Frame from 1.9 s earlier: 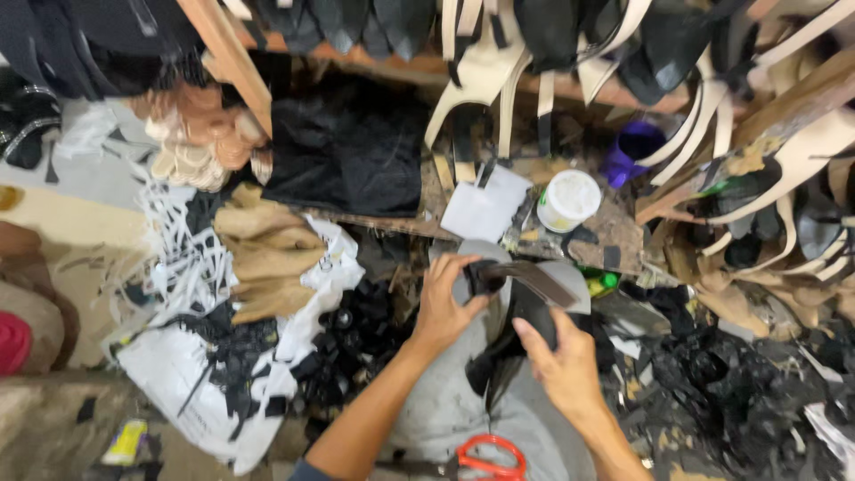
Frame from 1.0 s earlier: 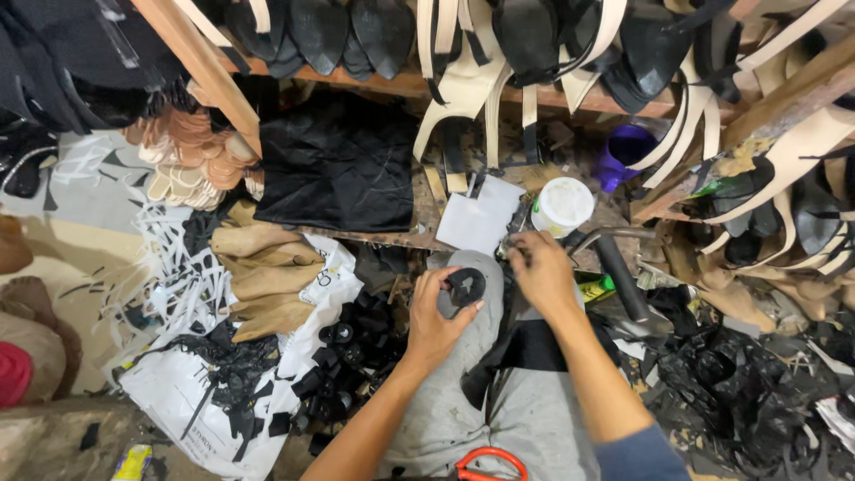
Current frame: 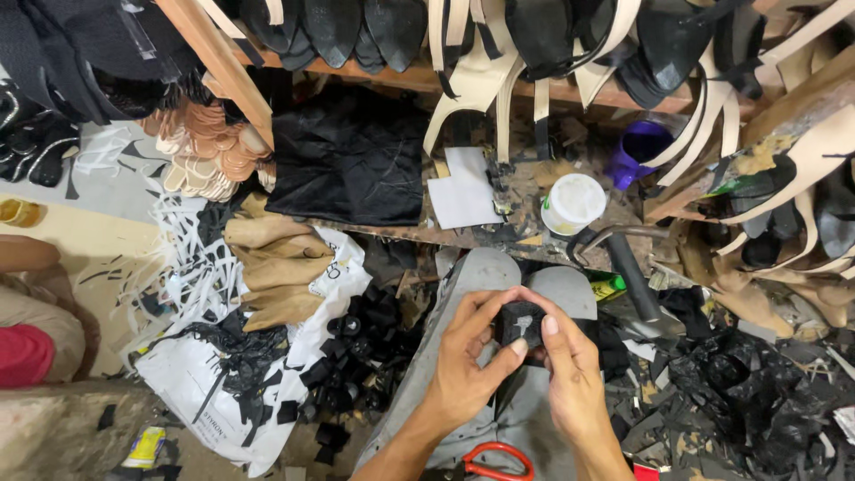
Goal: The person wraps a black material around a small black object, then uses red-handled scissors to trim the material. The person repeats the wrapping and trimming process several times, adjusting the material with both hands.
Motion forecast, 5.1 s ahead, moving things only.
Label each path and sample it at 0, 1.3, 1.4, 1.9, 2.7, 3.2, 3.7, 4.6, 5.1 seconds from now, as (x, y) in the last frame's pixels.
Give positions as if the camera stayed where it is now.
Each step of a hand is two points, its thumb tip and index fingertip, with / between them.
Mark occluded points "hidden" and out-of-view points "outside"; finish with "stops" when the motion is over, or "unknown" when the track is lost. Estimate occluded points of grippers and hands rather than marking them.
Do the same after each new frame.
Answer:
black fabric-covered heel block: (521, 326) (537, 337) (537, 337) (526, 337) (529, 333) (542, 346) (548, 361) (524, 338) (514, 339)
left hand: (521, 350)/(517, 297) (520, 353)/(531, 312) (517, 352)/(530, 318) (506, 346)/(510, 304) (521, 354)/(513, 303) (532, 377)/(540, 324) (524, 383)/(554, 345) (523, 356)/(519, 337) (499, 330)/(498, 325)
right hand: (553, 321)/(523, 299) (533, 362)/(554, 306) (529, 368)/(557, 306) (519, 376)/(555, 307) (544, 356)/(546, 313) (545, 365)/(545, 310) (554, 373)/(546, 346) (538, 350)/(557, 309) (506, 366)/(524, 319)

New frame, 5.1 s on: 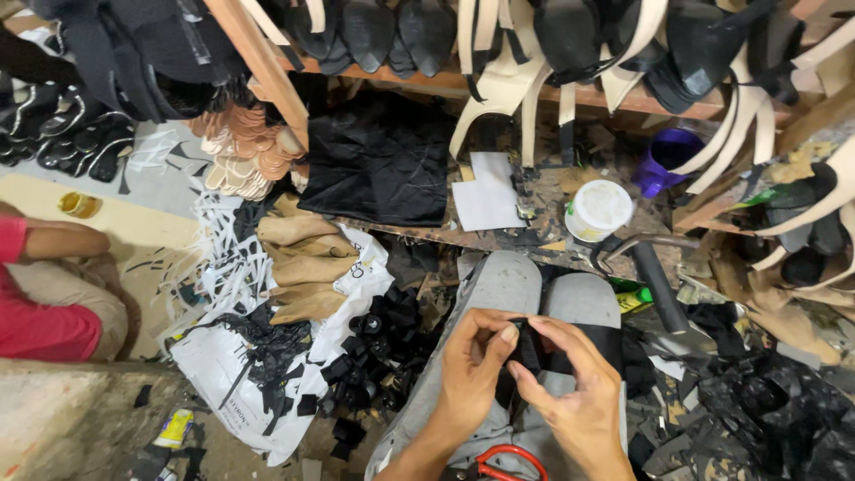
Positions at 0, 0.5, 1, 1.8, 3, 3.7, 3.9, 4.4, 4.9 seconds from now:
hammer with black grip: (653, 277) (653, 277) (653, 277) (651, 272) (563, 317) (563, 316) (557, 319) (614, 364) (558, 324)
black fabric-covered heel block: (525, 342) (518, 339) (526, 344) (508, 323) (511, 292) (514, 294) (513, 295) (501, 291) (503, 290)
left hand: (510, 332)/(510, 327) (505, 323)/(530, 307) (526, 363)/(515, 298) (522, 357)/(509, 289) (517, 321)/(522, 273) (520, 323)/(521, 277) (517, 328)/(523, 277) (515, 313)/(501, 273) (517, 313)/(503, 274)
right hand: (516, 368)/(536, 322) (516, 364)/(539, 328) (534, 368)/(541, 325) (645, 284)/(689, 264) (547, 342)/(556, 324) (544, 342)/(553, 309) (539, 338)/(545, 312) (580, 365)/(584, 352) (539, 343)/(549, 333)

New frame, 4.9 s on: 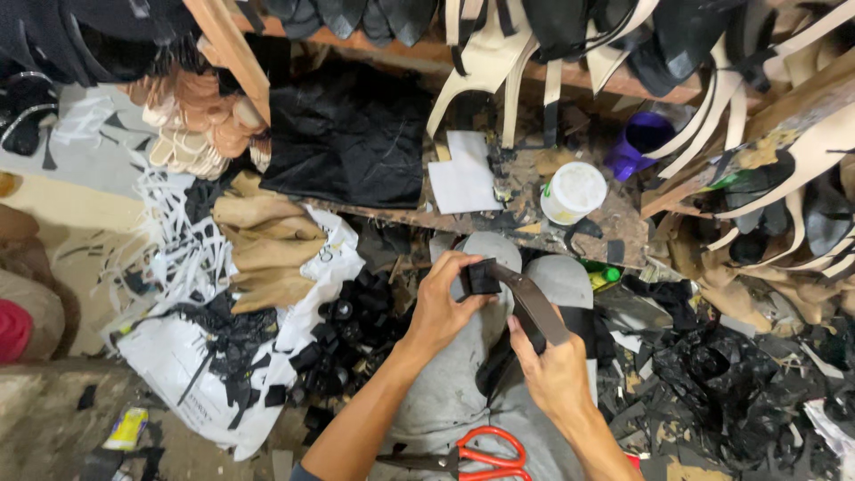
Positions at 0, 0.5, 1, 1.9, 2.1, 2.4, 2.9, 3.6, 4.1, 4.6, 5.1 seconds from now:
hammer with black grip: (533, 309) (566, 301) (527, 310) (524, 324) (559, 292) (639, 257) (621, 256) stops
black fabric-covered heel block: (480, 277) (480, 271) (482, 279) (488, 276) (481, 275) (449, 287) (459, 313) (510, 322) (507, 319) (470, 314) (293, 363)
left hand: (493, 299)/(480, 260) (489, 293)/(472, 251) (491, 301)/(487, 260) (488, 300)/(485, 257) (486, 297)/(476, 255) (451, 306)/(447, 267) (451, 307)/(461, 280) (505, 342)/(501, 294) (502, 357)/(488, 284) (467, 332)/(451, 285) (281, 339)/(289, 343)
right hand: (514, 328)/(523, 317) (544, 318)/(546, 321) (516, 332)/(526, 319) (506, 335)/(517, 319) (539, 309)/(543, 304) (625, 261)/(648, 244) (566, 264)/(571, 235) (499, 360)/(526, 297) (528, 340)/(529, 295) (540, 336)/(536, 299) (599, 343)/(589, 335)

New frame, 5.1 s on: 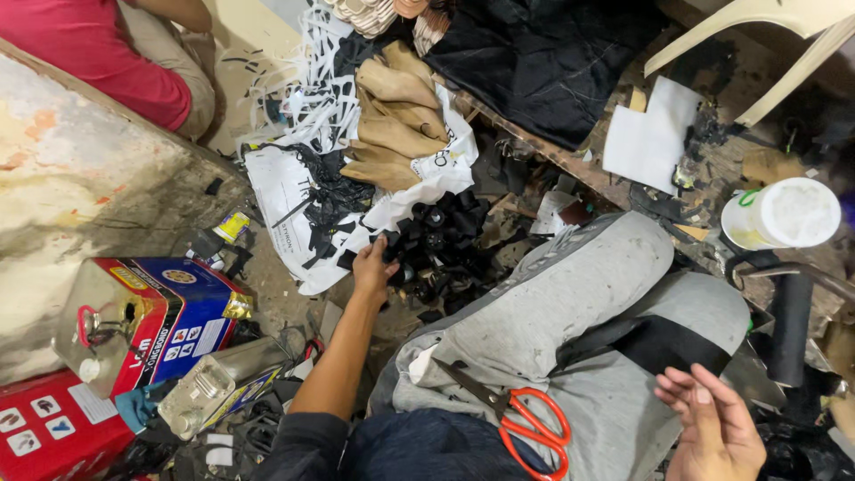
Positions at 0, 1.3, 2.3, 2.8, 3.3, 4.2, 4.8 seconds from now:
black fabric strip: (661, 347) (667, 392) (720, 364) (749, 388) (754, 416) (712, 378) (705, 371)
large folded black cloth: (534, 60) (534, 60) (534, 60) (534, 60) (534, 60) (549, 22) (558, 17)
left hand: (385, 219)/(387, 227) (624, 408)/(661, 368) (602, 321)/(602, 316) outside (661, 113)/(686, 77) (641, 78)/(633, 71) (650, 68)/(648, 68)
right hand: (705, 388)/(696, 374) (678, 413)/(617, 380) (656, 352)/(677, 337) (674, 341)/(698, 326) (688, 364)/(718, 348) (663, 329)/(690, 319) (654, 335)/(662, 333)

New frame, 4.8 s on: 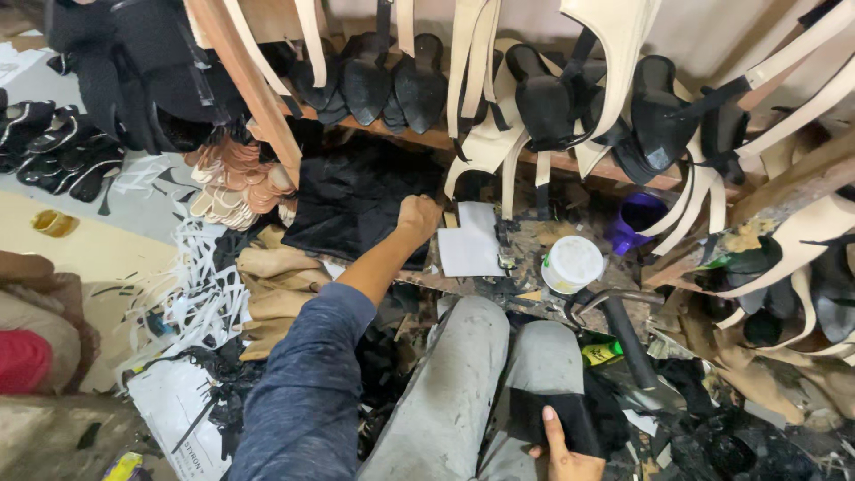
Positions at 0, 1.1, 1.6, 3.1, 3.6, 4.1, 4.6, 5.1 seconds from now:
black fabric strip: (558, 420) (559, 428) (563, 428) (545, 371) (541, 370) (539, 374) (531, 377) (537, 388)
large folded black cloth: (358, 198) (327, 216) stops
bare dark heel block: hidden hidden hidden (474, 351) (473, 351) (470, 361) (464, 365) (472, 376)
left hand: (443, 205)/(444, 204) (321, 186)/(303, 202) (384, 207)/(383, 179) (472, 374)/(468, 328) (473, 374)/(467, 329) (482, 375)/(469, 332) (464, 370)/(470, 339) (489, 384)/(482, 348)
right hand: (545, 400)/(553, 394) (553, 412)/(563, 402) (557, 409)/(577, 393) (517, 381)/(531, 358) (512, 377)/(527, 353) (504, 382)/(518, 361) (501, 389)/(520, 367) (534, 383)/(550, 367)

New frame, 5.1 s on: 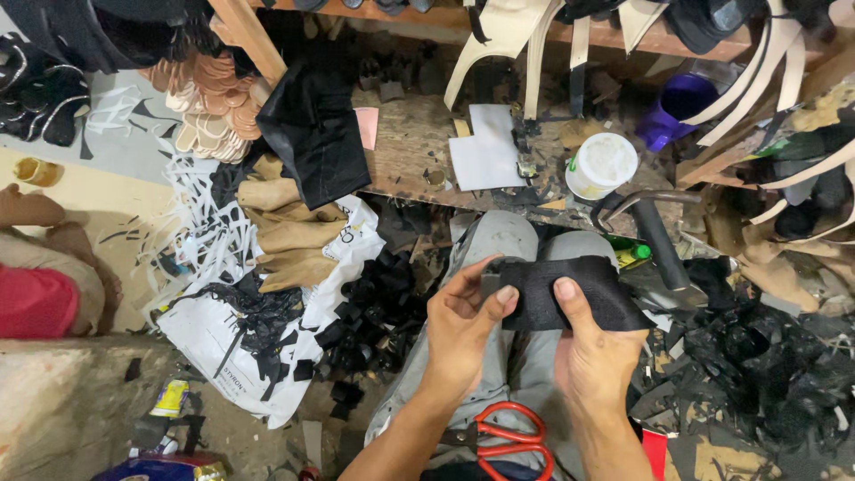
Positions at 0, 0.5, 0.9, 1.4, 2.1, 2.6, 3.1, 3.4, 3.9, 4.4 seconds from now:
black fabric strip: (564, 294) (578, 292) (589, 309) (590, 323) (610, 332) (612, 329) (606, 333) (626, 371) (587, 330) (599, 339)
bare dark heel block: (494, 287) (511, 294) (518, 294) (519, 323) (524, 312) (532, 329) (524, 314) (529, 321) (519, 318) (528, 310)
left hand: (513, 293)/(503, 259) (512, 306)/(524, 272) (542, 332)/(516, 271) (522, 345)/(517, 291) (547, 350)/(523, 286) (543, 367)/(525, 281) (549, 349)/(523, 276) (546, 364)/(518, 282) (542, 353)/(526, 277) (546, 351)/(518, 270)
right hand: (561, 289)/(578, 272) (551, 292)/(566, 278) (549, 304)/(562, 291) (580, 303)/(599, 285) (556, 312)/(566, 305) (578, 320)/(595, 308) (563, 316)/(574, 309) (575, 344)/(593, 337) (547, 327)/(558, 308) (547, 321)/(565, 306)

